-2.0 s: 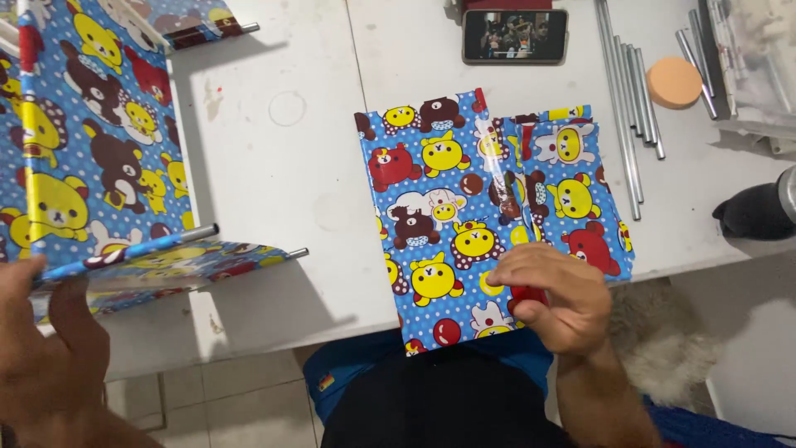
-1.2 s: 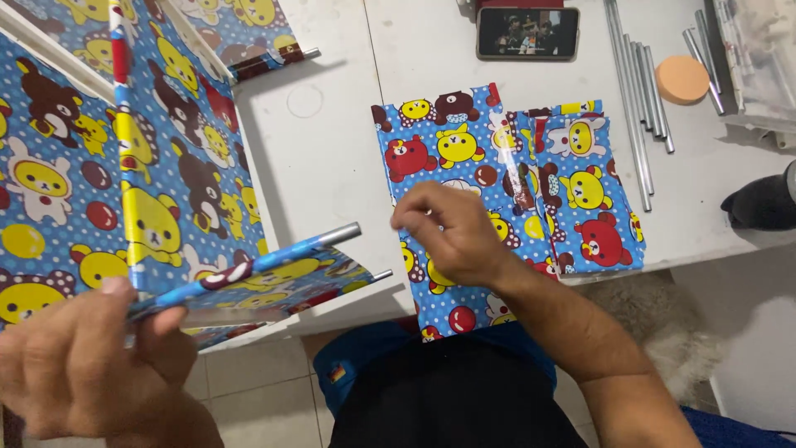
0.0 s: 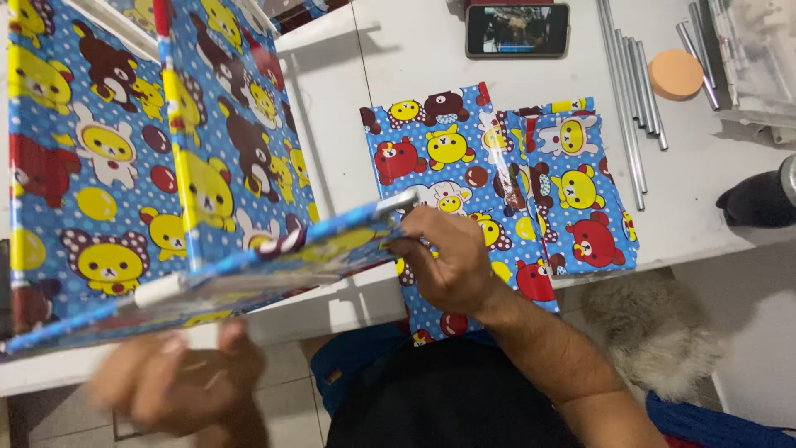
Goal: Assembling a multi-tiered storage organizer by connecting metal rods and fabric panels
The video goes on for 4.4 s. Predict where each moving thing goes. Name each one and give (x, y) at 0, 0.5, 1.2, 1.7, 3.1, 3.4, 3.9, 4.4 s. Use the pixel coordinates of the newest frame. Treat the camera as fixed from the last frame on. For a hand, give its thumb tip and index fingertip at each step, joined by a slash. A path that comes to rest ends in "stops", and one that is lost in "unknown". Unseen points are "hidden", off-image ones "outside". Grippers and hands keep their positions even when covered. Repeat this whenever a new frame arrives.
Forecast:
blue cartoon-print organizer frame: (162, 162) (164, 165) (174, 159) (162, 150) (157, 165) (153, 161) (140, 167) (118, 154)
small blue cartoon-print fabric panel: (311, 246) (325, 243) (490, 209) (589, 185) (556, 179) stops
small blue cartoon-print fabric panel: (305, 10) (316, 18) (328, 28) (323, 24) (293, 29) (288, 32) (290, 32) (276, 17)
short silver metal rod: (311, 233) (320, 230) (317, 229) (271, 239) (324, 243) (325, 239) (330, 233) (352, 222)
left hand: (257, 316)/(186, 335) (299, 277)/(283, 277) (301, 276)/(275, 262) (265, 280)/(242, 266) (277, 260)/(258, 235) (266, 243)/(252, 227) (259, 240)/(239, 217) (239, 241)/(236, 225)
right hand: (397, 243)/(397, 238) (396, 242)/(395, 236) (513, 205)/(509, 214) (623, 161)/(622, 149) (300, 243)/(338, 230) (281, 246)/(338, 224) (281, 252)/(322, 198) (308, 247)/(349, 232)

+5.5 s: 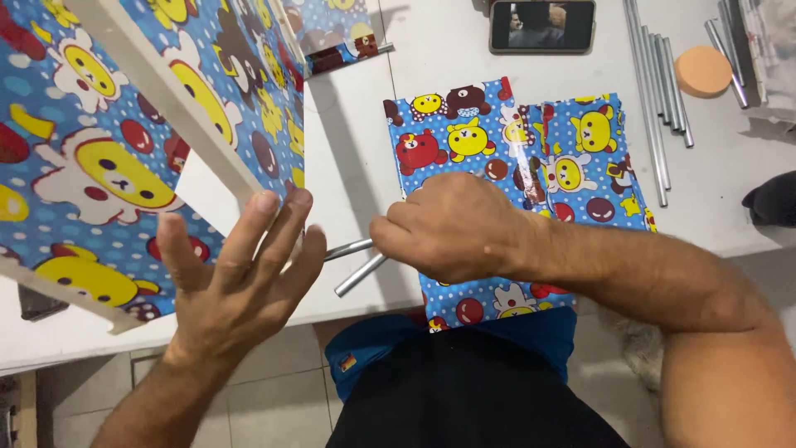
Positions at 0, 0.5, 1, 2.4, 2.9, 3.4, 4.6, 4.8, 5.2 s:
blue cartoon-print organizer frame: (143, 143) (170, 135) (201, 130) hidden hidden (258, 64) (206, 96) (207, 155) (241, 169)
small blue cartoon-print fabric panel: (336, 31) (354, 36) (369, 33) hidden hidden (380, 76) (327, 131) (364, 230) (392, 286)
short silver metal rod: (398, 246) (600, 118) (676, 70) (710, 100) stops
short silver metal rod: hidden hidden hidden hidden hidden hidden (321, 135) (358, 247) (392, 278)
short silver metal rod: hidden hidden hidden hidden hidden hidden (377, 109) (394, 195) hidden
large blue cartoon-print fabric panel: (475, 202) (475, 202) (475, 202) (475, 202) (504, 218) (519, 243) (488, 212) (495, 224) (495, 224)
left hand: (309, 231)/(321, 223) (277, 244)/(270, 260) (287, 245)/(282, 257) unknown
right hand: (398, 231)/(401, 231) (565, 118)/(556, 143) (666, 92)/(676, 83) (567, 139)/(575, 120) (463, 289)/(456, 254) (472, 290)/(458, 253) (477, 330)/(451, 262) (459, 306)/(457, 240) (431, 260)/(427, 256)

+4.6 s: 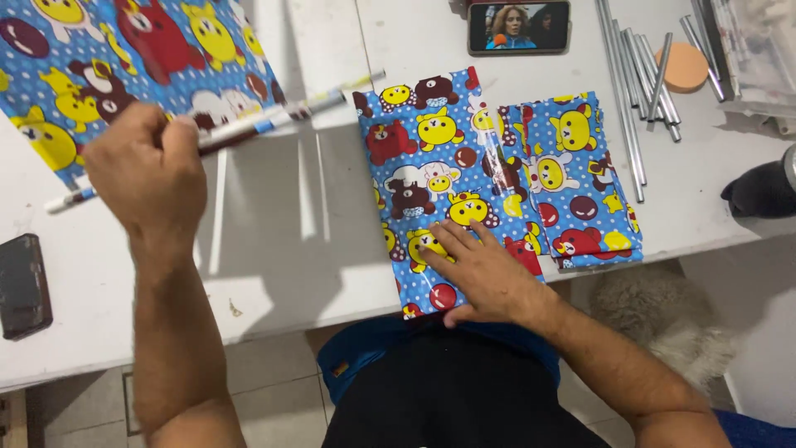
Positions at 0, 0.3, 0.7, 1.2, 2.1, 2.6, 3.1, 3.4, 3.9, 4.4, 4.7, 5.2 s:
blue cartoon-print organizer frame: (149, 81) (144, 136) (169, 144) (178, 143) (185, 148) (201, 148) (186, 154) (189, 150) (176, 130) (188, 122) (199, 122) (198, 137)
small blue cartoon-print fabric panel: (274, 115) (310, 209) (325, 254) (346, 230) (599, 189) (577, 185) stops
short silver metal rod: (274, 122) (307, 230) (328, 257) (339, 216) (357, 210) (372, 223) (372, 230) (365, 232) (368, 242) (650, 95) (670, 58) (679, 76)
short silver metal rod: (330, 95) (345, 177) hidden hidden (388, 252) (392, 249) (373, 257) (374, 257) (379, 263) (391, 251) stops
left hand: (173, 119)/(158, 158) (195, 202)/(190, 240) (215, 227)/(212, 235) (234, 214)/(202, 247) (257, 214)/(222, 235) (312, 243)/(278, 221) (314, 233)/(283, 228) (303, 220)/(286, 229) (315, 236)/(287, 230) (318, 229)/(289, 222) (323, 230)/(293, 220) (345, 276)/(331, 288)
right hand: (447, 319)/(418, 250) (418, 290)/(414, 223) (382, 241)/(380, 238) (409, 243)/(433, 249) (635, 154)/(640, 141) (548, 171)/(543, 134) (347, 245)/(399, 225) (360, 201)/(385, 203) (380, 213)/(427, 217) (616, 92)/(630, 97) (636, 76)/(664, 63) (559, 150)/(571, 128)

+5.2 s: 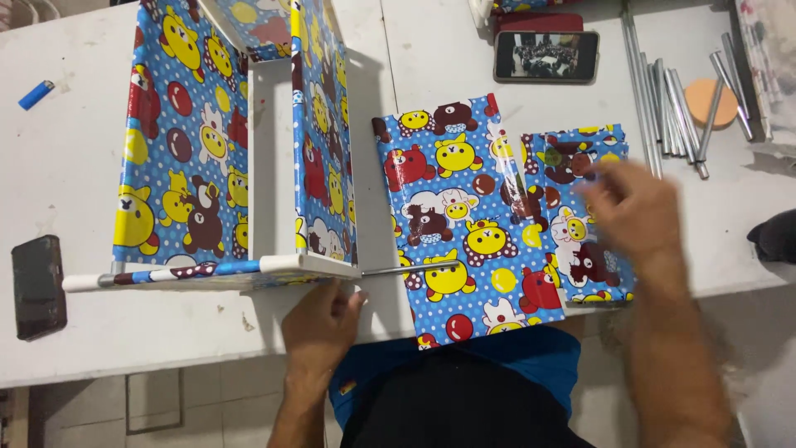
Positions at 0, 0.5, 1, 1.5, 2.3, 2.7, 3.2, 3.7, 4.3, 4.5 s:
blue cartoon-print organizer frame: (236, 149) (243, 140) (242, 143) (244, 143) (244, 147) (230, 147) (189, 157) (197, 154) stops
short silver metal rod: (413, 268) (407, 262) (403, 265) (404, 266) (404, 267) (406, 260) (391, 263) (409, 260) stops
round orange sponge: (710, 102) (710, 102) (713, 95) (715, 73) (714, 64) stops
left hand: (361, 292)/(347, 303) (359, 284)/(342, 292) (357, 286)/(339, 300) (357, 288)/(339, 306) (356, 289)/(338, 305) (359, 284)/(345, 289) (347, 271)/(323, 285) (355, 270)/(332, 260) (345, 269)/(315, 265) (352, 269)/(320, 264)
right hand: (583, 183)/(596, 163) (663, 151)/(676, 137) (714, 90)/(710, 104) (715, 98)/(711, 82) (722, 162)/(710, 144) (649, 171)/(656, 142) (377, 273)/(376, 260) (383, 265)/(390, 247) (399, 260)/(409, 246) (402, 260)/(420, 253)

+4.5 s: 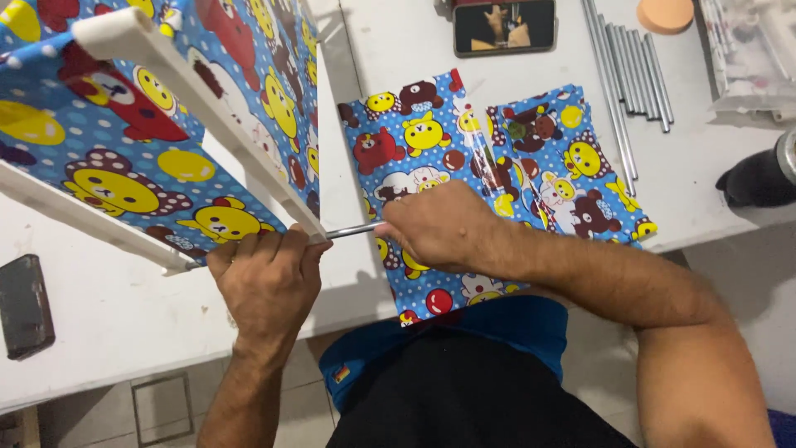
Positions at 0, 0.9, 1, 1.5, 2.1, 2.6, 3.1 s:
blue cartoon-print organizer frame: (162, 124) (162, 146) (147, 160) (164, 148) (199, 129) (205, 130) (218, 126)
short silver metal rod: (386, 225) (383, 236) (392, 227) (401, 225) (662, 41) (670, 57) hidden
left hand: (328, 237)/(297, 236) (335, 242)/(309, 244) (334, 244)/(313, 243) (342, 239)/(319, 239) (335, 243)/(313, 258) (337, 243)/(314, 255) (335, 240)/(313, 262)
right hand: (376, 224)/(395, 217) (383, 241)/(392, 230) (396, 235)/(400, 227) (397, 227)/(407, 211) (646, 63)/(647, 56) (656, 50)/(656, 52) (682, 68)/(688, 46)

